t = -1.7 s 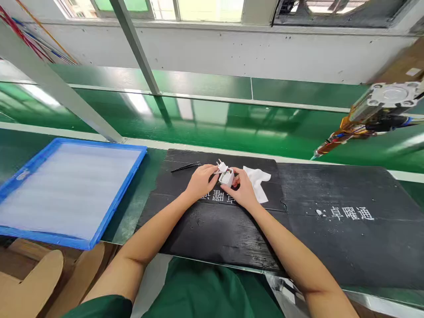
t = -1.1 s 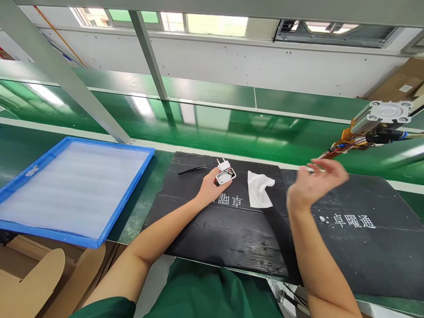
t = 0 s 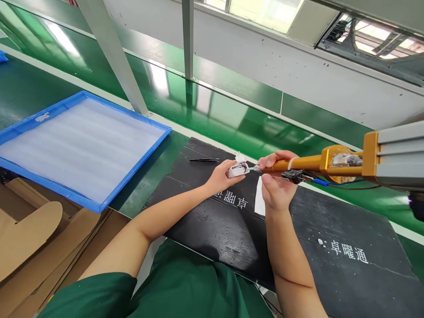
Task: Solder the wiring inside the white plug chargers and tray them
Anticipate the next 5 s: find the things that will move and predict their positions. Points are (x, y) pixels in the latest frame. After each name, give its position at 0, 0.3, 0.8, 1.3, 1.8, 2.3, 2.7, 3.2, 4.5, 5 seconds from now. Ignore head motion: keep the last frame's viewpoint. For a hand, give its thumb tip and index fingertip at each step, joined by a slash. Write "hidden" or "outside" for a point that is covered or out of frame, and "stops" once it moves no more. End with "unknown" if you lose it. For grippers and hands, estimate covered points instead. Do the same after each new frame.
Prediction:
white plug charger: (238, 167) (239, 168) (238, 170) (242, 177) (242, 177) (241, 175) (244, 182) (242, 191) (247, 203) (248, 204)
black tweezers: (204, 160) (204, 160) (204, 160) (204, 160) (204, 160) (204, 160) (204, 160) (204, 160) (275, 216) (267, 212)
orange soldering/dispensing tool: (335, 164) (335, 165) (333, 170) (332, 178) (332, 187) (346, 180) (375, 199) (367, 183) stops
left hand: (244, 177)/(243, 166) (244, 177)/(244, 166) (244, 180)/(243, 167) (254, 189)/(246, 175) (252, 188)/(246, 175) (246, 178)/(242, 174) (250, 183)/(243, 182) (249, 197)/(244, 190) (257, 207)/(246, 202) (258, 209)/(247, 204)

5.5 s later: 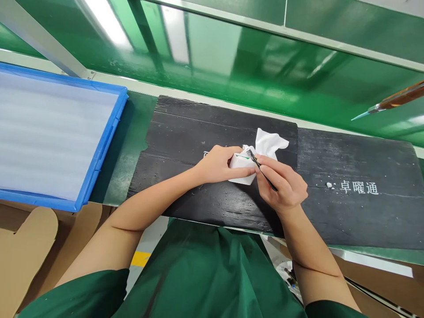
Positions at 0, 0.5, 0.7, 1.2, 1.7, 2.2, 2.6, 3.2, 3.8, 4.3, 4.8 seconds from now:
white plug charger: (243, 166) (245, 165) (241, 151) (238, 144) (236, 146) (242, 148) (234, 155) (235, 155) (235, 154) (240, 155) (233, 151)
black tweezers: (263, 170) (283, 177) (295, 156) (276, 154) hidden hidden hidden hidden hidden hidden hidden
left hand: (255, 170)/(244, 166) (253, 169)/(246, 160) (239, 156)/(247, 142) (238, 148)/(243, 133) (247, 152)/(244, 137) (248, 162)/(249, 136) (244, 156)/(246, 129) (233, 155)/(256, 125) (240, 159)/(246, 149) (242, 163)/(246, 150) (238, 142)/(238, 130)
right hand: (258, 170)/(254, 171) (269, 169)/(277, 170) (276, 158)/(287, 157) (266, 154)/(264, 151) (240, 161)/(236, 156) (240, 162)/(241, 145) (233, 167)/(236, 154) (233, 166)/(237, 153) (237, 163)/(240, 152) (241, 161)/(240, 151) (240, 164)/(243, 142)

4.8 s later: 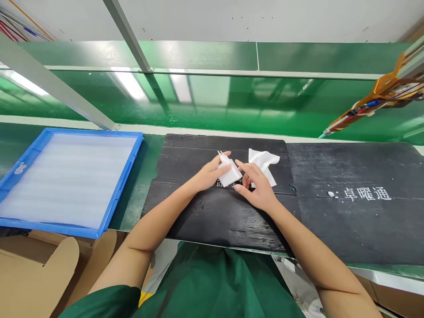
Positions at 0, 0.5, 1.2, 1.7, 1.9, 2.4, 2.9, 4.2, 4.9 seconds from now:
white plug charger: (229, 171) (208, 149) (176, 137) (169, 134) (163, 134) (167, 135) stops
white plug charger: hidden hidden hidden hidden hidden outside outside outside (320, 112)
black tweezers: hidden (238, 179) (233, 179) (234, 178) (240, 174) (231, 173) (231, 174) (241, 182) (245, 185)
left hand: (230, 163)/(231, 153) (201, 140)/(208, 140) (177, 144)/(166, 126) (175, 139)/(153, 122) (173, 134)/(143, 117) (225, 166)/(231, 166) (230, 171)/(235, 172) stops
right hand: (234, 182)/(233, 163) (234, 179)/(230, 175) (232, 183)/(230, 178) (234, 179)/(229, 175) (240, 173)/(231, 169) (243, 173)/(230, 171) (244, 173)/(231, 171) (258, 151)/(250, 146) (305, 106)/(328, 100)

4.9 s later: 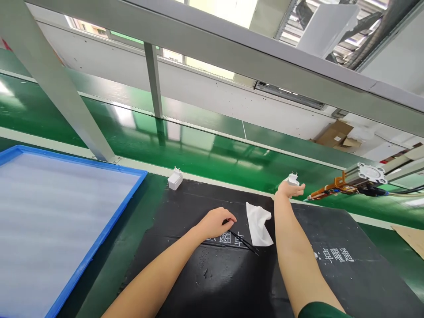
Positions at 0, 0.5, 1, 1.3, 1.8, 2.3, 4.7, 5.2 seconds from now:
white plug charger: (292, 180) (270, 174) (248, 214) (266, 229) (255, 230) (241, 217) (234, 222) (230, 210)
orange soldering/dispensing tool: (344, 183) (344, 183) (344, 183) (344, 183) (344, 183) (343, 183) hidden (325, 235)
left hand: (231, 222)/(236, 223) (231, 220)/(235, 221) (248, 227)/(246, 208) (248, 229)/(233, 194) (252, 238)/(245, 208) (242, 224)/(240, 202) (245, 232)/(238, 209) (236, 216)/(230, 202)
right hand: (282, 174)/(296, 173) (268, 174)/(272, 174) (244, 225)/(247, 205) (244, 232)/(253, 214) (242, 237)/(248, 217) (317, 197)/(330, 188) unknown

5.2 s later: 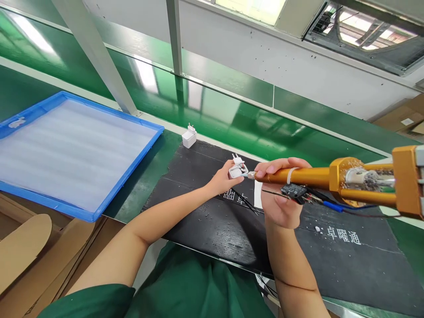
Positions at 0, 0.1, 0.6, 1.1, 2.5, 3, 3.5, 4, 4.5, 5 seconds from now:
white plug charger: (238, 169) (233, 165) (243, 180) (244, 182) (247, 195) (248, 195) (248, 196) (249, 195) (251, 193) (251, 199)
black tweezers: (246, 201) (246, 201) (246, 201) (246, 201) (275, 203) (274, 207) (273, 208) (274, 207) (294, 206) (288, 211)
orange soldering/dispensing tool: (344, 181) (342, 174) (373, 172) (370, 165) stops
left hand: (244, 178)/(240, 166) (240, 173)/(237, 163) (253, 182)/(248, 176) (254, 186)/(250, 178) (253, 205)/(247, 193) (255, 205)/(250, 195) (253, 207)/(249, 194) (255, 206)/(250, 195) (239, 187)/(254, 181) (252, 196)/(255, 188)
right hand: (271, 186)/(284, 157) (280, 182)/(295, 157) (313, 189)/(338, 176) (286, 193)/(291, 184) (264, 203)/(266, 199) (266, 203)/(267, 199) (266, 203)/(267, 200) (266, 203)/(266, 199) (284, 199)/(288, 198) (285, 210)/(287, 208)

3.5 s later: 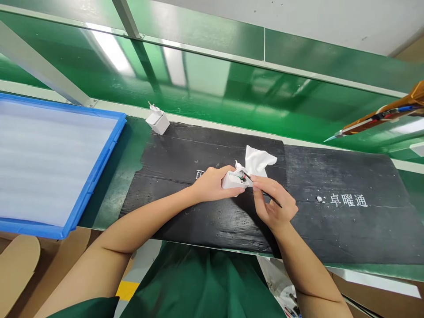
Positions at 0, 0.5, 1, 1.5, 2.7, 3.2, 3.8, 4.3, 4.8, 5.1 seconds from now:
white plug charger: (235, 178) (235, 178) (238, 175) (236, 184) (241, 189) (240, 187) (242, 188) stops
black tweezers: (262, 190) (263, 189) (286, 186) (278, 193) (286, 190) (289, 189) (289, 188) (290, 187) (295, 189) (295, 189)
left hand: (241, 191)/(237, 176) (242, 190)/(237, 177) (224, 171)/(240, 161) (236, 180)/(240, 170) (244, 195)/(242, 181) (243, 195)/(243, 179) (243, 198)/(242, 180) (242, 197)/(242, 181) stops
right hand: (254, 185)/(252, 183) (254, 185)/(251, 183) (274, 179)/(278, 178) (274, 194)/(275, 191) (281, 188)/(284, 186) (282, 186)/(287, 185) (283, 185)/(286, 183) (284, 184)/(286, 183) (289, 187)/(292, 186) (287, 189)/(290, 187)

